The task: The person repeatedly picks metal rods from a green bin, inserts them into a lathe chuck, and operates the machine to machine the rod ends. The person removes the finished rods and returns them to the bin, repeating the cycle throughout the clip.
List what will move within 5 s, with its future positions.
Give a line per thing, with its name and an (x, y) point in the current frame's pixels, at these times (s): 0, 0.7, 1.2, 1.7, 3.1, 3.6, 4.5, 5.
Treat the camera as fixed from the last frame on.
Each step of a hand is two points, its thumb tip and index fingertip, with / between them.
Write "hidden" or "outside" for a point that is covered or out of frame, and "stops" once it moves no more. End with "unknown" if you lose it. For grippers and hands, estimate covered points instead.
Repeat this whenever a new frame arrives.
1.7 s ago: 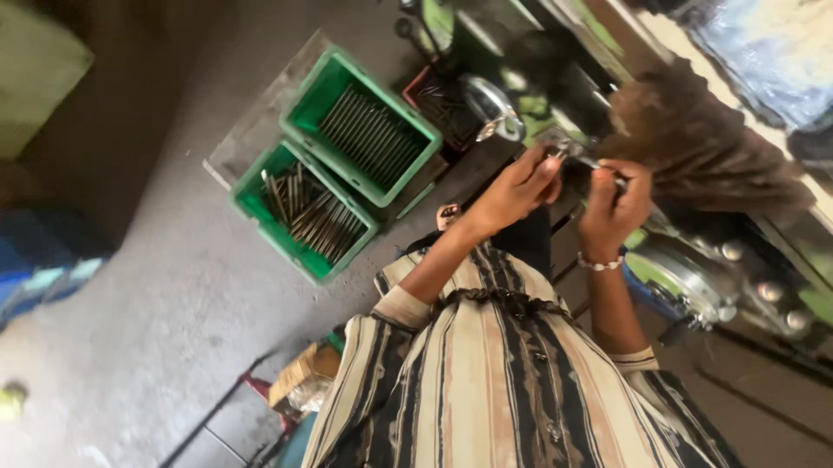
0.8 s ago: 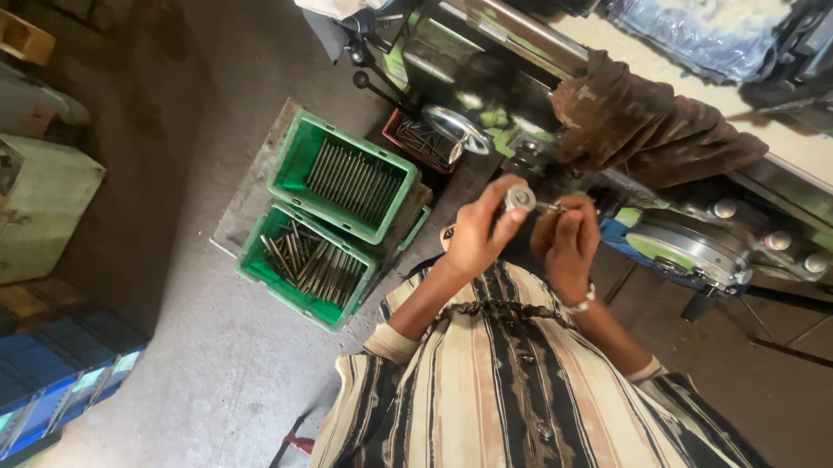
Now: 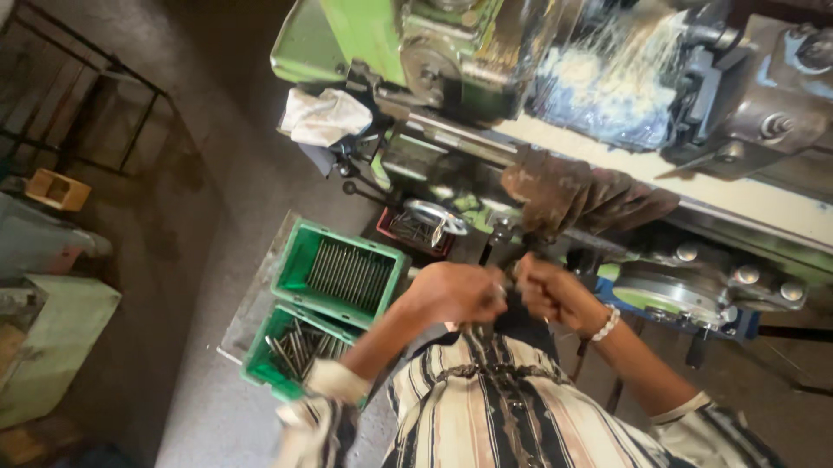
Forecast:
steel rod: (471, 279) (458, 285) (510, 250) (591, 192) (674, 46) (676, 26) (673, 21) (657, 16)
steel rod: (651, 23) (651, 23) (651, 23) (651, 23) (639, 56) (642, 64) (644, 54) (635, 46)
metal clamp collar (drive dog): (497, 294) (456, 268) (504, 247) (570, 199) (617, 54) (608, 39) (616, 36) (600, 32)
metal clamp collar (drive dog): hidden hidden (616, 2) (616, 2) (619, 41) (606, 45) (609, 45) (595, 41)
small steel wrench key: (503, 269) (478, 268) (526, 255) (637, 218) hidden hidden hidden hidden
left hand: (505, 306)/(502, 289) (465, 265)/(462, 280) (530, 259)/(517, 267) (599, 220)/(583, 228) (631, 30)/(632, 25) (617, 35)/(610, 38) (625, 30)/(615, 30) (607, 19)/(606, 22)
right hand: (525, 265)/(525, 282) (484, 277)/(487, 265) (543, 277)/(549, 268) (627, 211)/(689, 215) outside outside outside outside

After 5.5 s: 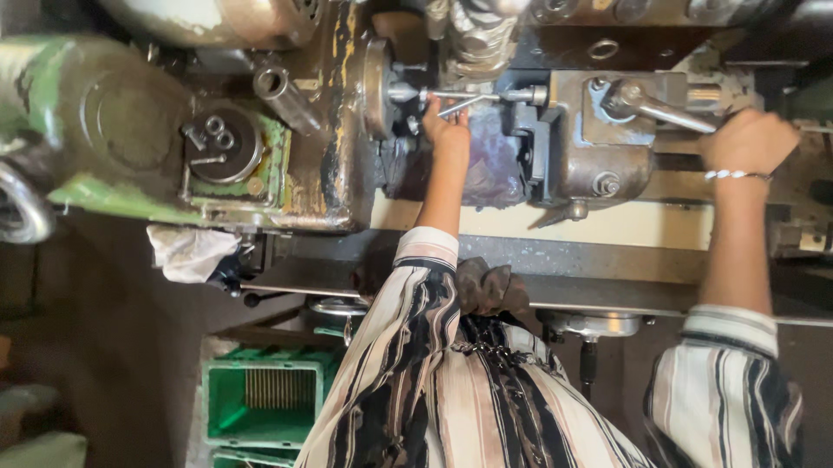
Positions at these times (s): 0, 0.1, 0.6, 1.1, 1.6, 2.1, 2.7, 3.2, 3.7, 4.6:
steel rod: (459, 105) (459, 104) (453, 123) (370, 248) (331, 366) (293, 426) (338, 433) hidden hidden hidden
metal clamp collar (drive dog): (414, 125) (414, 125) (408, 121) (352, 251) (336, 366) (348, 414) (308, 387) (383, 379) (450, 372) (356, 358)
small steel wrench key: hidden hidden hidden hidden hidden hidden (362, 344) hidden hidden (398, 324)
left hand: (425, 83)/(432, 81) (423, 83)/(429, 82) (403, 89)/(423, 82) (385, 251)/(377, 241) (389, 329)/(375, 327) (386, 370)/(374, 374) (332, 355)/(362, 353) unknown
right hand: (709, 132)/(736, 138) (703, 150)/(725, 156) (821, 272)/outside (538, 255)/(545, 256) (409, 311)/(405, 327) (399, 345)/(403, 355) (352, 349)/(355, 340) (502, 337)/(506, 333) (485, 337)/(488, 332) (384, 326)/(388, 322)

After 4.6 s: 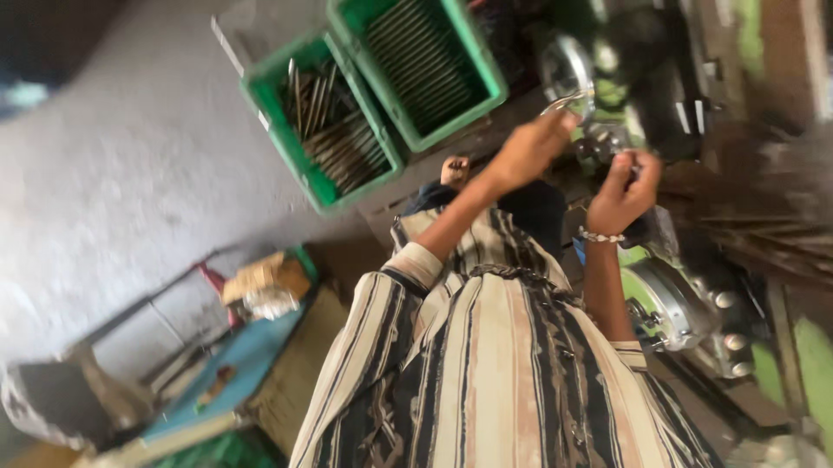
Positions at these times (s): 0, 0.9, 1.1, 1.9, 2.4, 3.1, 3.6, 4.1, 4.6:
steel rod: (553, 124) (537, 171) (544, 180) (481, 189) (511, 199) (665, 170) outside outside outside
metal clamp collar (drive dog): (622, 156) (597, 244) (579, 221) (520, 144) (555, 162) (682, 159) outside outside outside
small steel wrench key: (634, 169) hidden hidden (550, 174) (581, 191) (748, 227) outside outside hidden
left hand: (570, 121)/(571, 112) (606, 265)/(616, 235) (555, 290)/(577, 265) (531, 149)/(516, 156) (565, 173)/(545, 173) (692, 179)/(670, 181) outside outside outside
right hand: (623, 154)/(621, 154) (601, 234)/(577, 253) (546, 253)/(543, 275) (547, 184)/(558, 175) (578, 198)/(590, 190) (743, 227)/(762, 248) outside outside outside

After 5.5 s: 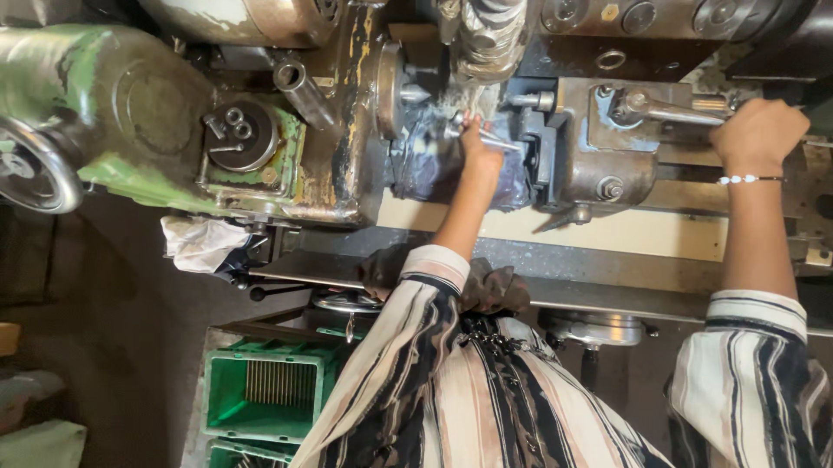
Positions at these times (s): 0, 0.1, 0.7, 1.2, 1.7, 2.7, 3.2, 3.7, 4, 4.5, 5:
steel rod: (495, 143) (491, 140) (476, 131) (468, 136) (476, 139) (469, 120) (468, 119) (410, 151) (315, 250) (340, 349) (289, 406)
steel rod: (489, 127) (491, 127) (479, 117) (471, 122) (476, 124) (472, 102) (473, 99) (467, 101) (467, 101) hidden hidden
metal clamp collar (drive dog): (452, 131) (447, 136) (432, 135) (426, 140) (431, 139) (421, 128) (421, 127) (395, 144) (294, 259) (340, 342) (345, 417)
metal clamp collar (drive dog): (459, 117) (457, 115) (445, 110) (440, 115) (445, 114) (434, 99) (432, 98) (428, 100) (428, 100) hidden hidden
left hand: (471, 96)/(460, 90) (459, 103)/(459, 97) (451, 98)/(448, 96) (446, 100)/(442, 101) (453, 101)/(451, 100) (437, 86)/(444, 86) (436, 83)/(442, 83) (422, 158)/(406, 149) (323, 259)/(300, 253) (363, 324)/(357, 328) (366, 384)/(358, 390)
right hand: (715, 127)/(743, 128) (714, 129)/(746, 127) (718, 128)/(744, 129) (718, 128)/(748, 129) (720, 126)/(747, 125) (709, 148)/(740, 150) (720, 143)/(749, 136) (666, 335)/(671, 337) (569, 280)/(574, 267) (399, 326)/(400, 336) (376, 361)/(381, 374)

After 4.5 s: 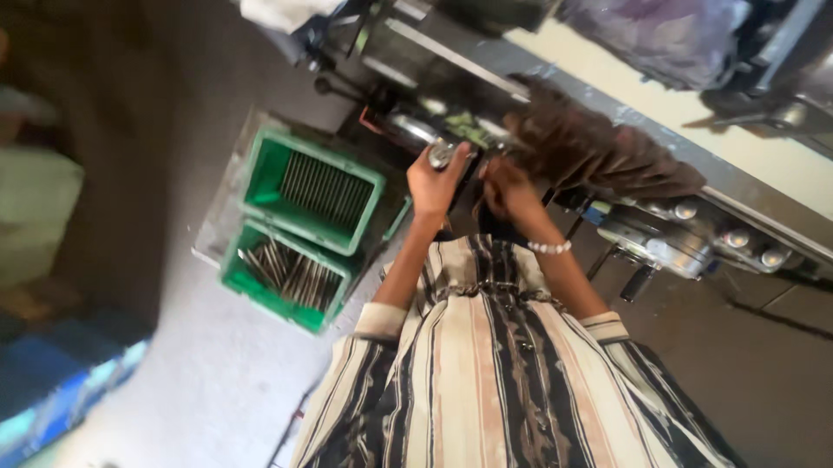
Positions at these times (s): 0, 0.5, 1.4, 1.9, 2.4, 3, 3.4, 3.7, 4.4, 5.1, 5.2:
steel rod: (439, 161) (387, 188) (403, 223) hidden hidden hidden hidden hidden hidden hidden hidden
steel rod: hidden hidden hidden hidden hidden hidden hidden (302, 263) (451, 199) (414, 226) (425, 224)
metal clamp collar (drive dog): (441, 155) (441, 220) (440, 188) (516, 165) (568, 240) (543, 228) (533, 227) (521, 227) (463, 196) (506, 245) (500, 272)
small steel wrench key: hidden hidden hidden (534, 164) (549, 196) (565, 231) (553, 227) (540, 226) (487, 204) (479, 194) (477, 193)
left hand: (462, 148)/(448, 151) (448, 208)/(438, 210) (438, 181)/(441, 192) (389, 196)/(379, 184) unknown
right hand: (492, 167)/(484, 179) (459, 192)/(459, 206) (447, 197)/(451, 217) (519, 159)/(528, 156) (583, 239)/(587, 235) (553, 225)/(558, 223) (541, 222)/(547, 219) (526, 221)/(532, 218) (479, 199)/(483, 194) (508, 234)/(500, 249) (499, 255)/(495, 270)

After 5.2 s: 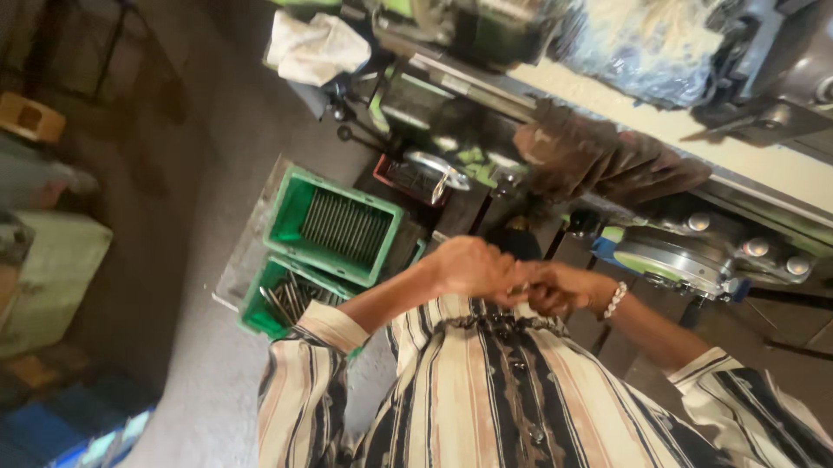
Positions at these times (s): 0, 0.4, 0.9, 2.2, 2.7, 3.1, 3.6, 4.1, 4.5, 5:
steel rod: hidden outside outside outside outside outside outside (682, 13) (680, 4) (682, 5)
steel rod: (442, 238) (457, 205) (442, 260) (623, 87) (694, 53) (661, 30) outside outside outside outside
metal clamp collar (drive dog): (521, 285) (463, 197) (444, 217) (633, 71) (705, 38) outside outside outside outside outside
small steel wrench key: (492, 208) (487, 206) (472, 222) (702, 85) (774, 66) hidden hidden hidden hidden hidden
left hand: (518, 301)/(526, 265) (470, 206)/(468, 199) (455, 217)/(449, 227) (659, 88)/(640, 115) (730, 56)/(714, 76) outside outside outside outside outside
right hand: (518, 270)/(515, 285) (527, 206)/(522, 220) (476, 231)/(477, 219) (690, 88)/(726, 88) (772, 51)/(772, 94) outside outside outside stops

